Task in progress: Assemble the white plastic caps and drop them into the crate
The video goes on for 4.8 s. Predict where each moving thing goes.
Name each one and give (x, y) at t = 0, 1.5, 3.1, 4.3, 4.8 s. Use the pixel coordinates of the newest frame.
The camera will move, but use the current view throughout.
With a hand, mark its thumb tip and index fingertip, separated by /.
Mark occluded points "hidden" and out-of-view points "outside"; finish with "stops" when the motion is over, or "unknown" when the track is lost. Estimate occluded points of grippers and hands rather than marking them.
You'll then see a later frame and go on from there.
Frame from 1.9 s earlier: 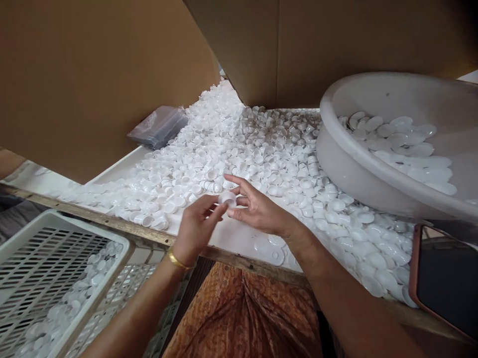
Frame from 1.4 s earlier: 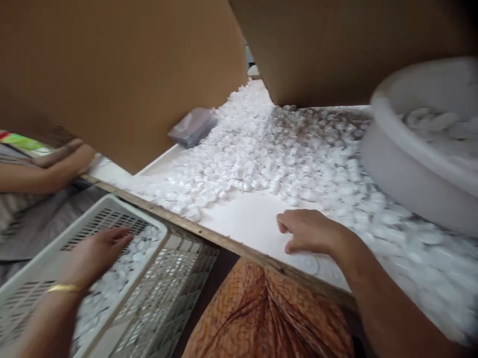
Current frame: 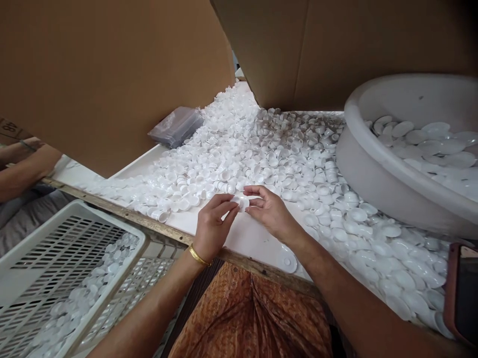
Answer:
white plastic cap: (240, 203) (250, 204) hidden hidden hidden
white plastic cap: hidden hidden (225, 201) (225, 217) (233, 207)
left hand: (237, 207)/(241, 208) (250, 210)/(255, 205) unknown
right hand: (246, 209)/(245, 191) (250, 206)/(250, 189) (285, 239)/(286, 228) (228, 222)/(230, 225) (233, 206)/(237, 201)

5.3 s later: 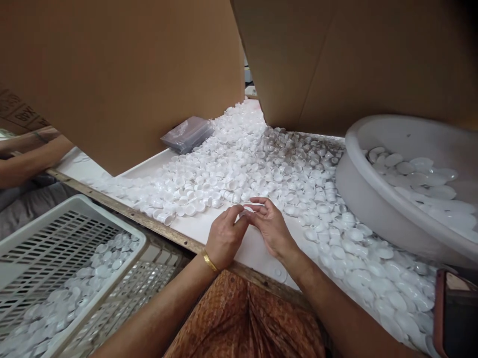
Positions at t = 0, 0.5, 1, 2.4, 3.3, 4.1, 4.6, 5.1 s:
white plastic cap: hidden hidden hidden (228, 212) (261, 218) (263, 218) (239, 230) hidden
left hand: (246, 221)/(250, 218) (251, 215)/(249, 205) (254, 215)/(254, 207) (231, 213)/(231, 215) (259, 225)/(264, 224) (261, 223)/(261, 223) (234, 232)/(234, 230) unknown
right hand: (247, 210)/(253, 200) (251, 213)/(252, 200) (258, 214)/(259, 203) (257, 225)/(260, 221) (260, 216)/(262, 218) (265, 221)/(263, 215) (254, 243)/(251, 218) (302, 280)/(294, 263)

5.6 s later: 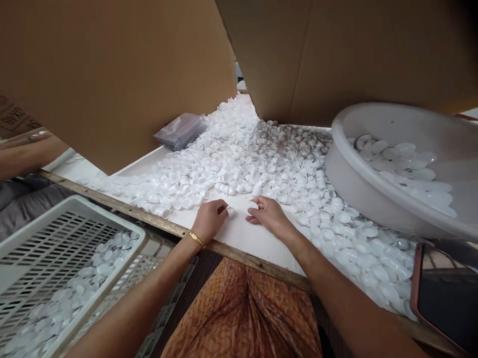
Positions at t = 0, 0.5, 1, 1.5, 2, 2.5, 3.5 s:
white plastic cap: (229, 212) (248, 205) (249, 203) (251, 205) (255, 204) (267, 199) hidden
left hand: (227, 210)/(230, 212) (240, 208)/(239, 215) (241, 206)/(241, 206) (249, 208)/(250, 210) (253, 206)/(255, 207) (261, 202)/(264, 204) (199, 207)/(198, 211)
right hand: (251, 210)/(250, 206) (250, 211)/(244, 203) (247, 212)/(245, 202) (253, 215)/(247, 201) (257, 214)/(249, 199) (262, 209)/(257, 193) (258, 221)/(254, 217)

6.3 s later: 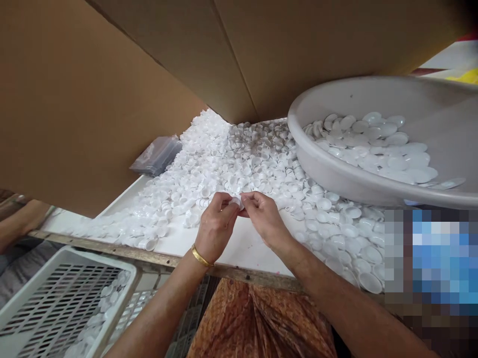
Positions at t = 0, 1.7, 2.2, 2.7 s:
left hand: (237, 209)/(240, 212) (240, 228)/(243, 220) unknown

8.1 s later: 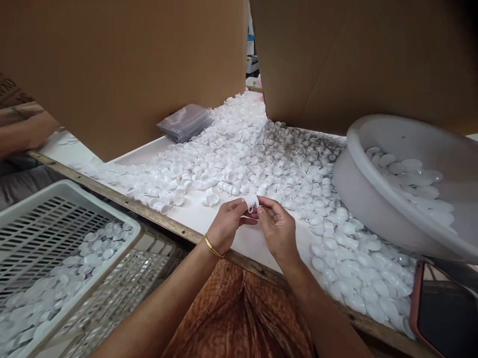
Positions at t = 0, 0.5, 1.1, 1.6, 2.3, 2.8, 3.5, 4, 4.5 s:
white plastic cap: (252, 203) (252, 204) (248, 208) (250, 214) (249, 210) hidden hidden hidden hidden
left hand: (255, 202)/(259, 207) (256, 200)/(263, 203) (248, 209)/(253, 202) (249, 213)/(254, 210) (249, 213)/(252, 206) unknown
right hand: (259, 209)/(257, 200) (257, 211)/(257, 199) (255, 217)/(251, 200) (257, 221)/(253, 207) (252, 218)/(250, 204) (342, 245)/(333, 234) (292, 236)/(293, 235) (275, 209)/(270, 206) (276, 208)/(272, 204)

